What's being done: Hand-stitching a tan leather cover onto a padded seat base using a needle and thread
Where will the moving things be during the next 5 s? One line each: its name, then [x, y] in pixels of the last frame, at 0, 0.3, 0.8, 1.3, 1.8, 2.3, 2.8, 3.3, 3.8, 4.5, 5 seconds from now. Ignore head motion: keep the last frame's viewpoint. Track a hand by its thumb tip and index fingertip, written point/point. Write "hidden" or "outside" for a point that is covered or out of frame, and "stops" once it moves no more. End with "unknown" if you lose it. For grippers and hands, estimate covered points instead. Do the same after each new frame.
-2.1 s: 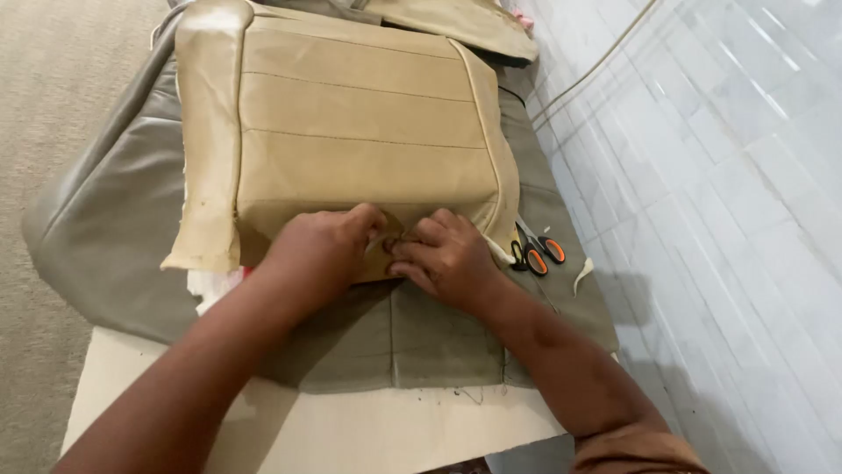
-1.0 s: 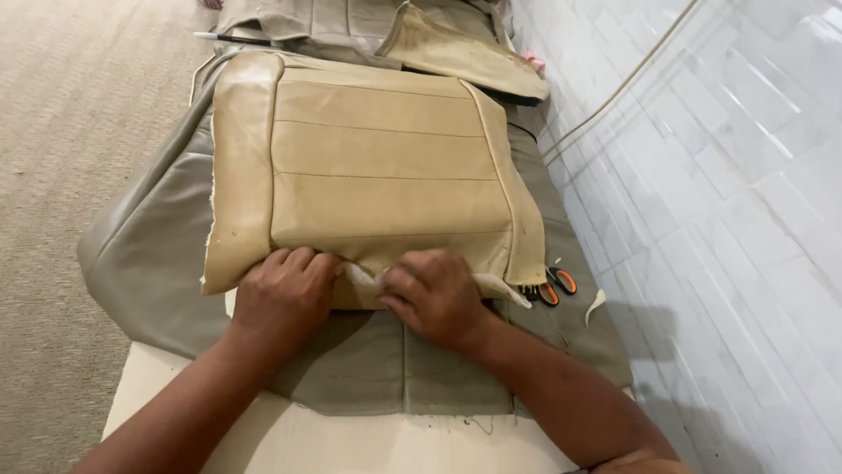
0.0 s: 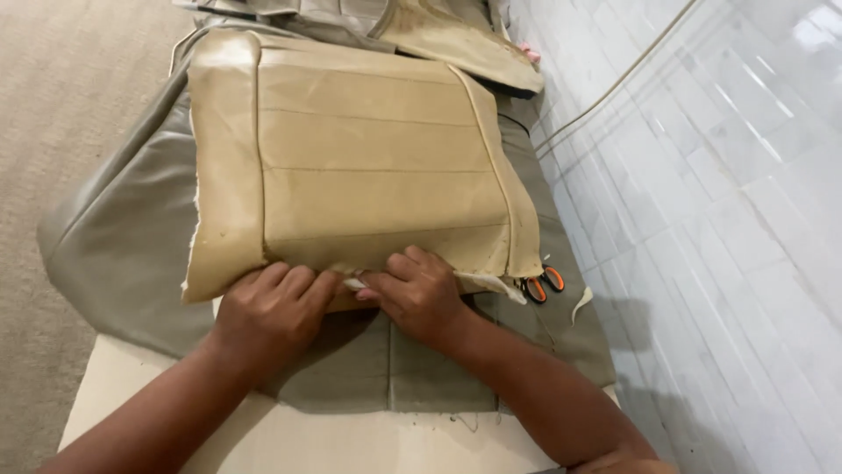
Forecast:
tan leather padded seat cover: [360, 165] [367, 163] [365, 165] [370, 164] [371, 164] [368, 159] [369, 159] [371, 159] [371, 156] [381, 157] [380, 153]
left hand: [330, 288]/[329, 281] [352, 329]/[342, 294] [295, 371]/[309, 301] [305, 298]/[306, 294] [298, 290]/[306, 298] [305, 285]/[304, 292] [307, 284]/[309, 286] [294, 279]/[300, 278] [303, 192]/[272, 154] [281, 185]/[277, 156] [251, 170]/[265, 162]
right hand: [357, 291]/[369, 282] [369, 272]/[369, 275] [360, 283]/[373, 277] [363, 282]/[373, 272] [359, 288]/[374, 284] [369, 295]/[367, 286] [375, 298]/[368, 291] [378, 303]/[372, 291] [483, 201]/[506, 171] [481, 217]/[501, 173] [494, 210]/[511, 166]

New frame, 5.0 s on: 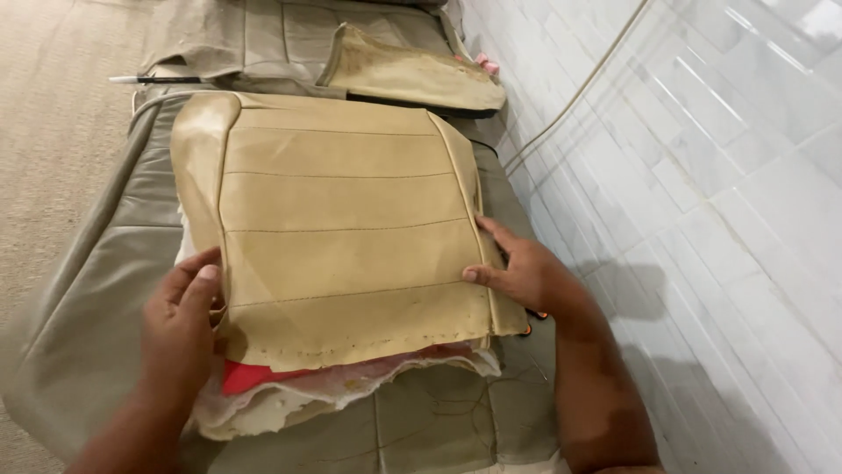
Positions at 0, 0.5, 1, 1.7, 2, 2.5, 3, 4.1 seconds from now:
left hand: [207, 274]/[223, 256] [87, 281]/[149, 249] [186, 276]/[180, 273] outside/[283, 440] [398, 374]/[392, 331] [385, 406]/[379, 380] [383, 418]/[374, 400] [394, 402]/[391, 370]
right hand: [463, 271]/[477, 213] [513, 235]/[511, 203] [488, 247]/[501, 236] [475, 287]/[487, 241] [409, 359]/[406, 300] [394, 377]/[378, 352] [389, 388]/[373, 356] [387, 334]/[372, 316]

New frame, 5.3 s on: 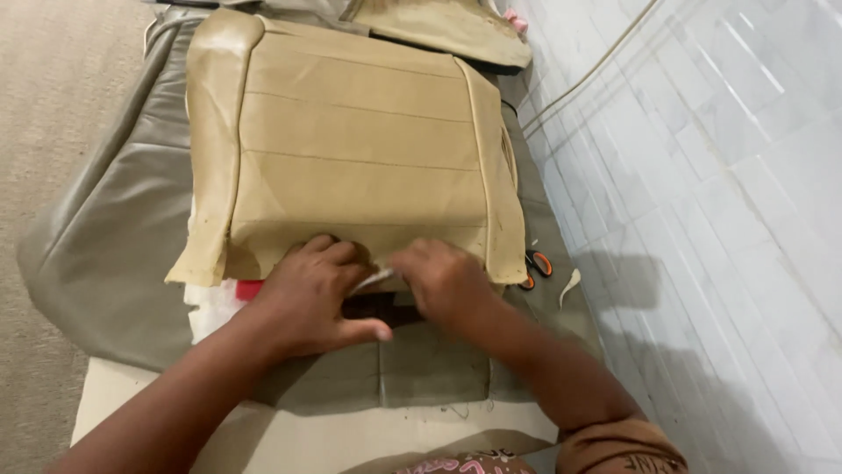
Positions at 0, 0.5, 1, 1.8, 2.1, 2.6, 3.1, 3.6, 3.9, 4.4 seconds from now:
left hand: [397, 334]/[372, 276] [374, 254]/[351, 262] [361, 261]/[360, 254] [390, 279]/[361, 275] [385, 283]/[367, 275] [392, 284]/[374, 276] [389, 270]/[374, 272] stops
right hand: [397, 266]/[403, 276] [420, 260]/[419, 241] [422, 257]/[418, 253] [414, 276]/[413, 269] [416, 271]/[415, 267] [414, 268]/[414, 267] [446, 316]/[441, 270] [486, 268]/[481, 257] [480, 280]/[481, 269] [477, 261]/[473, 257]

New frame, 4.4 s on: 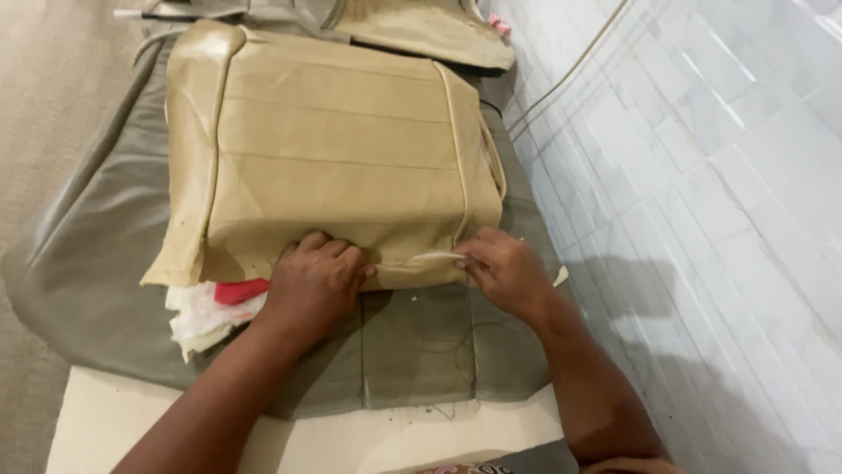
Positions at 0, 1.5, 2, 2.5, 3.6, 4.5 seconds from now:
left hand: [368, 269]/[348, 273] [375, 269]/[349, 273] [376, 273]/[354, 275] [427, 273]/[414, 278] [457, 367]/[445, 353] [423, 272]/[420, 267]
right hand: [458, 260]/[454, 256] [444, 277]/[449, 271] [439, 275]/[436, 271] [436, 272]/[432, 270] [477, 293]/[485, 264] [504, 265]/[519, 260]

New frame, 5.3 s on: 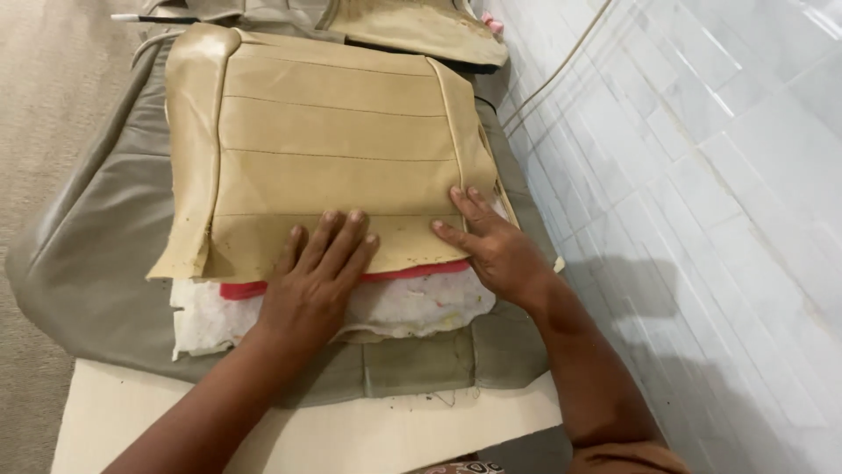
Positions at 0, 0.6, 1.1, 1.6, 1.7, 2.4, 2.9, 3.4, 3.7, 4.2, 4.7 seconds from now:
left hand: [353, 276]/[378, 238] [370, 290]/[382, 267] [357, 271]/[351, 262] [356, 274]/[351, 268] [359, 274]/[349, 269] [341, 267]/[329, 265] [332, 257]/[326, 253] [360, 291]/[341, 293] [372, 339]/[366, 304] [351, 302]/[359, 290] [362, 268]/[369, 253]
right hand: [461, 241]/[434, 230] [407, 255]/[399, 242] [433, 251]/[440, 249] [403, 308]/[412, 304] [406, 293]/[410, 284] [386, 248]/[394, 240] [384, 248]/[392, 239] [388, 274]/[395, 251] [392, 251]/[394, 248] [419, 246]/[419, 242] [380, 269]/[396, 264]

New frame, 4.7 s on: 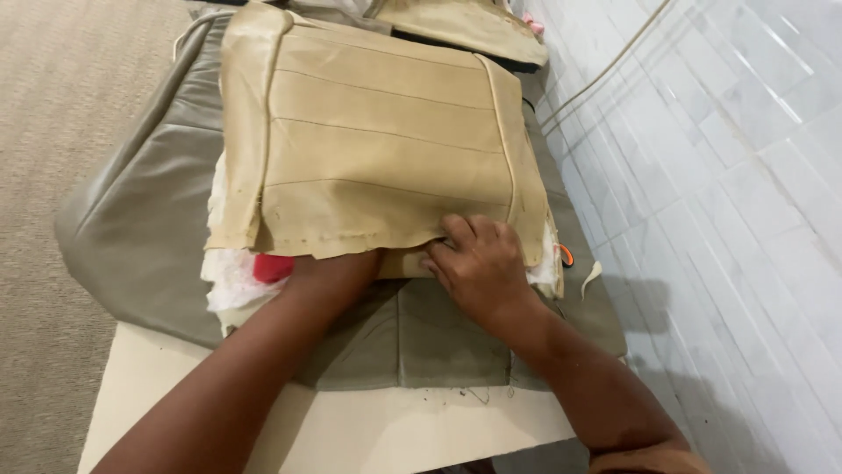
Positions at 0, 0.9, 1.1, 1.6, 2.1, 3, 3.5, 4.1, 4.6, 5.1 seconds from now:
left hand: [408, 253]/[416, 238] [428, 296]/[442, 250] [431, 301]/[441, 247] [432, 298]/[441, 242] [436, 301]/[441, 251] [434, 296]/[447, 248] [435, 296]/[445, 246] [431, 282]/[434, 246] [434, 278]/[437, 249] [436, 290]/[435, 261]
right hand: [423, 256]/[439, 253] [468, 273]/[461, 255] [479, 327]/[487, 318] [507, 269]/[517, 247] [503, 263]/[509, 248] [500, 272]/[510, 257] [492, 266]/[504, 260] [436, 241]/[454, 228] [459, 244]/[463, 243] [436, 255]/[433, 248]

